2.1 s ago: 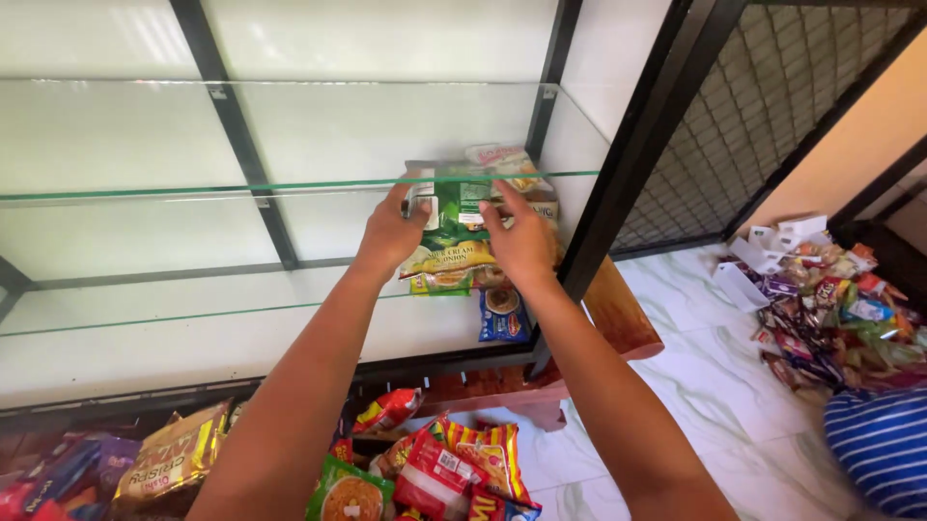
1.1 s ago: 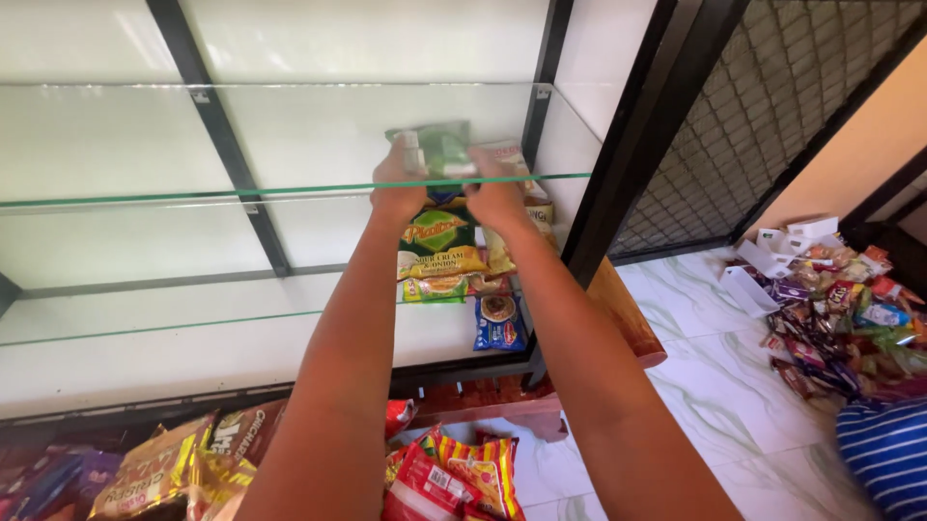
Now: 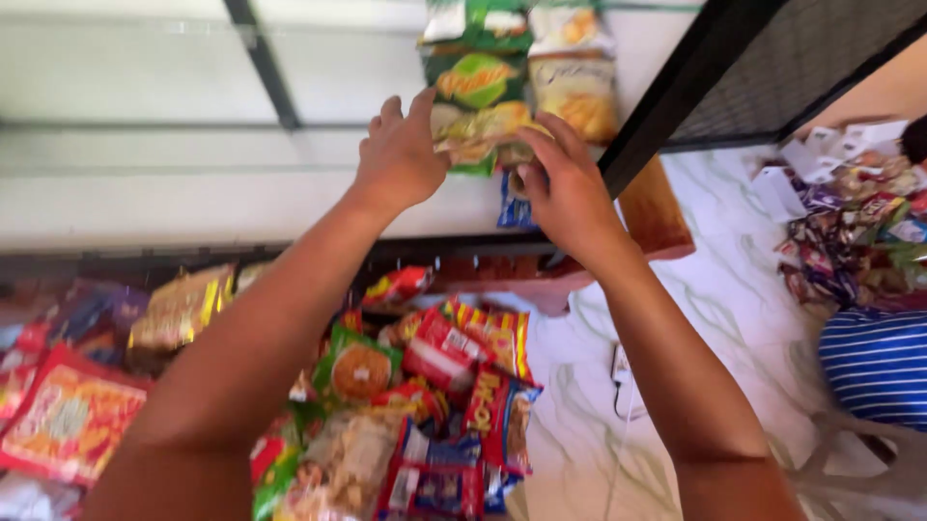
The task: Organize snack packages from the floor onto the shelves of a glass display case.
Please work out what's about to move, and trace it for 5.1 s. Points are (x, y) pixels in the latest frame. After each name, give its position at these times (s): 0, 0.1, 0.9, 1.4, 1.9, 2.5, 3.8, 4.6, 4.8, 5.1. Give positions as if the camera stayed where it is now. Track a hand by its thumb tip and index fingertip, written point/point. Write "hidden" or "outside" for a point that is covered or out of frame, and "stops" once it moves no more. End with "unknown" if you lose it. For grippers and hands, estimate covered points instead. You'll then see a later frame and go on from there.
small green noodle packet: (356, 369) (356, 369) (333, 347) (443, 222) (469, 184) (468, 173) stops
small red noodle packet: (445, 349) (445, 349) (445, 349) (445, 349) (445, 349) (445, 349) (381, 159) (395, 109) (400, 108) (383, 118)
left hand: (450, 161)/(422, 87) (435, 198)/(410, 130) (348, 354)/(322, 313) (449, 233)/(412, 211) (467, 193)/(448, 166) (471, 267)/(460, 247) (369, 192)/(366, 166) (406, 156)/(401, 121) (403, 163)/(406, 125) (400, 183)/(399, 157)
right hand: (528, 168)/(525, 125) (505, 219)/(496, 181) (366, 374)/(358, 328) (467, 233)/(478, 221) (483, 206)/(502, 194) (503, 263)/(520, 239) (405, 156)/(407, 148) (414, 144)/(414, 131) (419, 146)/(418, 134) (425, 197)/(414, 174)

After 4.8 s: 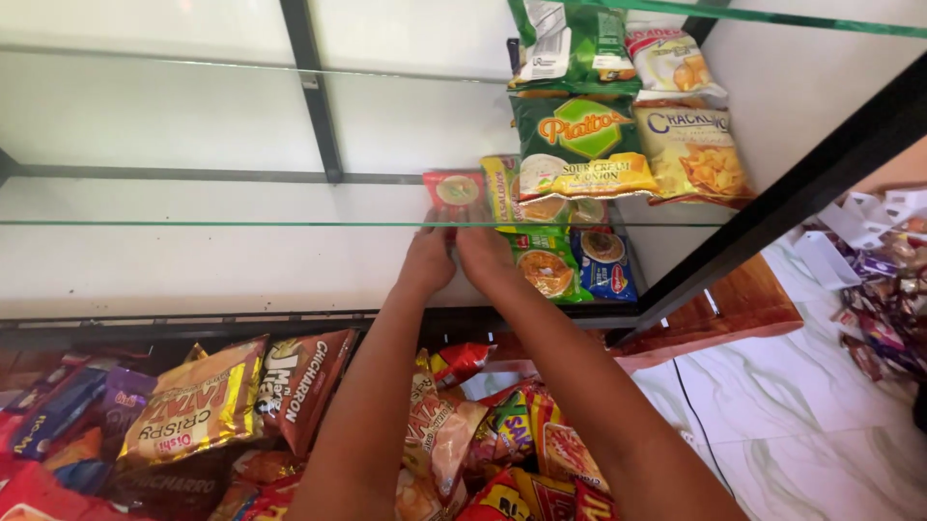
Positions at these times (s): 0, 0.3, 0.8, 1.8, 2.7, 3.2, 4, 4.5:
Ri-Chee snack bag: (459, 362) (459, 362) (453, 380) (418, 486) (451, 63) (453, 102) stops
gold Oishi Crispy Patata bag: (439, 431) (439, 431) (439, 431) (439, 431) (439, 431) (439, 431) (415, 372) (447, 419)
left hand: (445, 249)/(452, 210) (447, 275)/(449, 247) (448, 344)/(454, 314) (437, 440)/(423, 377) (432, 126)/(424, 66) (440, 152)/(426, 93) (399, 400)/(309, 325) (452, 432)/(450, 393)
right hand: (465, 233)/(464, 219) (479, 295)/(467, 268) (472, 361)/(467, 344) (494, 499)/(503, 409) (476, 100)/(467, 51) (480, 125)/(471, 85) (425, 428)/(455, 347) (465, 424)/(466, 367)

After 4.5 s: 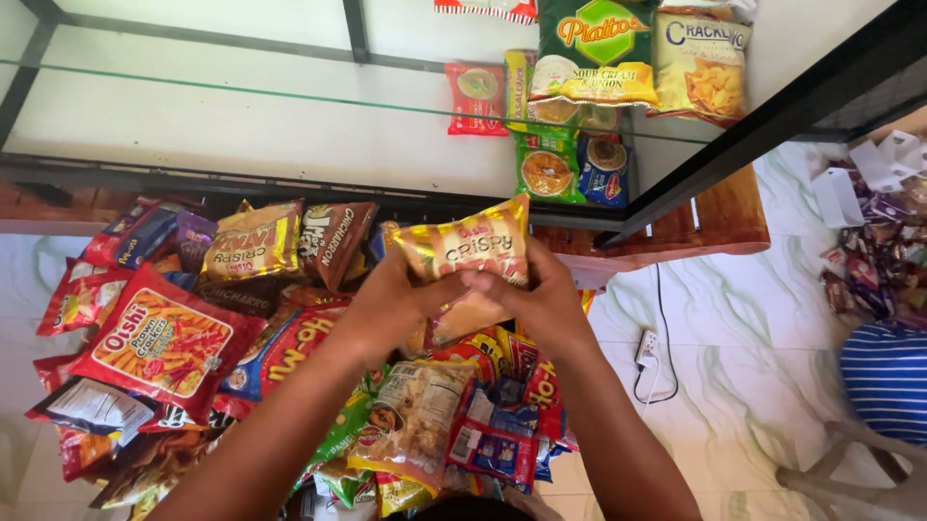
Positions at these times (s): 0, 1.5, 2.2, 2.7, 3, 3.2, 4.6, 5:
gold Oishi Crispy Patata bag: (466, 265) outside hidden hidden hidden hidden hidden hidden
red and blue Ho-Mi noodle packet: (285, 352) (285, 352) (285, 352) (254, 348) (344, 255) (370, 248) (494, 142) (494, 142)
red chicken noodle packet: (301, 414) (301, 414) (301, 414) (301, 414) (301, 414) (301, 414) (301, 414) (284, 420)
left hand: (467, 278)/(468, 254) outside (349, 200)/(343, 165) (289, 318)/(281, 290) (311, 306)/(288, 269) (386, 278)/(364, 224) (415, 257)/(402, 242) (291, 430)/(275, 390)
right hand: (477, 277)/(483, 238) outside (411, 215)/(407, 191) (337, 343)/(295, 313) (412, 298)/(402, 256) (430, 324)/(423, 275) (414, 271)/(416, 259) (313, 401)/(311, 339)

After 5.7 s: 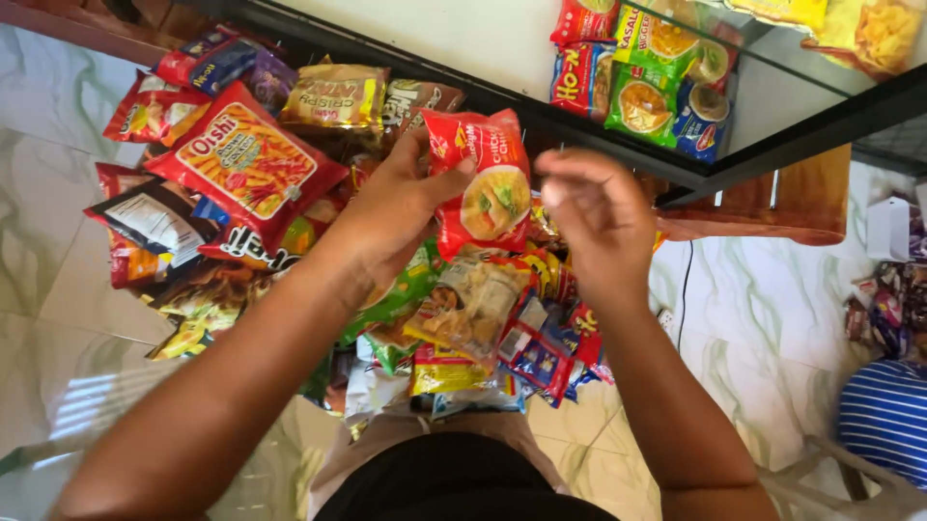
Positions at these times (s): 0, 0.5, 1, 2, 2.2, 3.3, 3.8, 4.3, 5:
red chicken noodle packet: (479, 182) (593, 113) outside outside outside outside outside outside hidden
red and yellow Pancit Canton packet: (437, 210) (437, 210) (437, 210) (437, 210) (437, 210) (563, 117) (627, 75) (617, 73) (608, 37)
left hand: (469, 154)/(461, 122) (581, 103)/(542, 72) (597, 6)/outside (493, 161)/(484, 141) (430, 205)/(419, 196) (564, 131)/(557, 126) (610, 82)/(583, 58) (602, 72)/(569, 47) (605, 141)/(579, 91)
right hand: (537, 207)/(546, 177) (608, 125)/(626, 94) (615, 19)/outside (479, 181)/(482, 156) (418, 214)/(431, 188) (622, 154)/(642, 125) (644, 116)/(666, 85) (625, 106)/(657, 79) (634, 201)/(650, 180)

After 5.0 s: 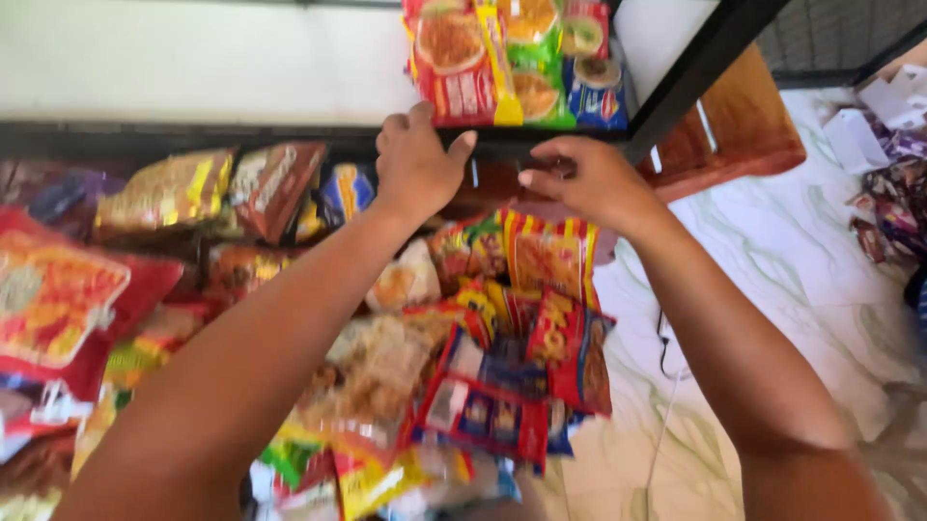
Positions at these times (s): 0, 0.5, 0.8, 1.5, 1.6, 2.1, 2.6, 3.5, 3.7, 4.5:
Pritong Bangus cracker bag: (365, 384) (365, 384) (368, 339) (269, 255) (253, 214) outside outside outside stops
green Pancit Canton packet: (217, 359) (217, 359) (217, 359) (217, 359) (217, 359) (217, 359) (217, 359) (217, 359) (217, 359) (209, 327)
left hand: (471, 135)/(424, 97) (473, 286)/(446, 255) (335, 358)/(321, 316) (235, 332)/(240, 276) (192, 275)/(188, 231) outside outside outside (5, 10)/outside (141, 401)/(137, 356)
right hand: (525, 182)/(536, 157) (478, 329)/(471, 291) (400, 440)/(361, 353) (370, 284)/(377, 231) (328, 303)/(360, 227) outside outside outside (24, 40)/outside (264, 334)/(217, 296)

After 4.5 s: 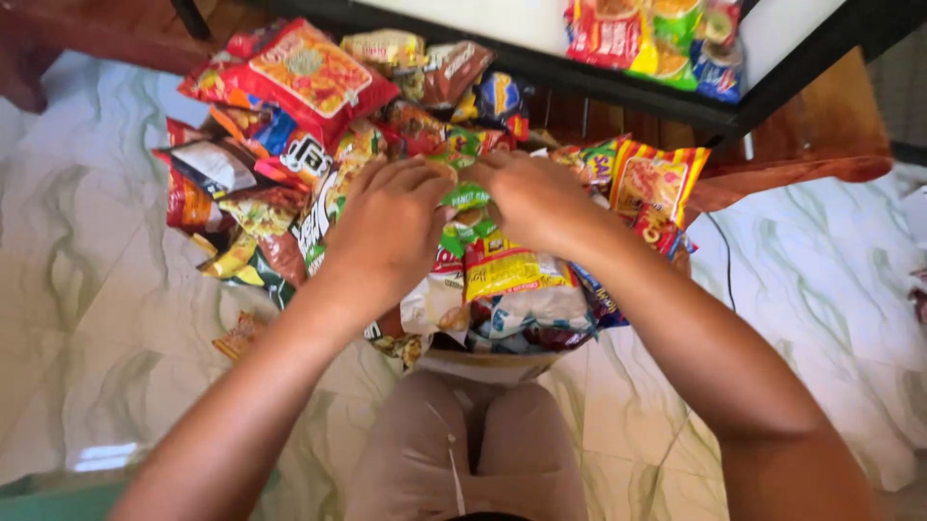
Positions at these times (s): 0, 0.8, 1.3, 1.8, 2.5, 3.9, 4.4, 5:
green Pancit Canton packet: (461, 195) (484, 104) (602, 120) (728, 98) (716, 79) (744, 51) stops
green Pancit Canton packet: (466, 232) (466, 232) (466, 232) (466, 232) hidden (495, 187) (615, 79) (672, 122)
left hand: (445, 214)/(453, 184) (517, 140)/(475, 82) (633, 105)/(620, 81) (706, 94)/(699, 83) (671, 75)/(673, 49) (488, 236)/(484, 233) (555, 53)/(487, 16) (631, 102)/(624, 106)
right hand: (485, 216)/(464, 179) (483, 227)/(494, 152) (637, 118)/(618, 102) (753, 97)/(756, 98) (672, 109)/(697, 69) (509, 235)/(474, 195) (667, 111)/(629, 80) (691, 126)/(682, 109)

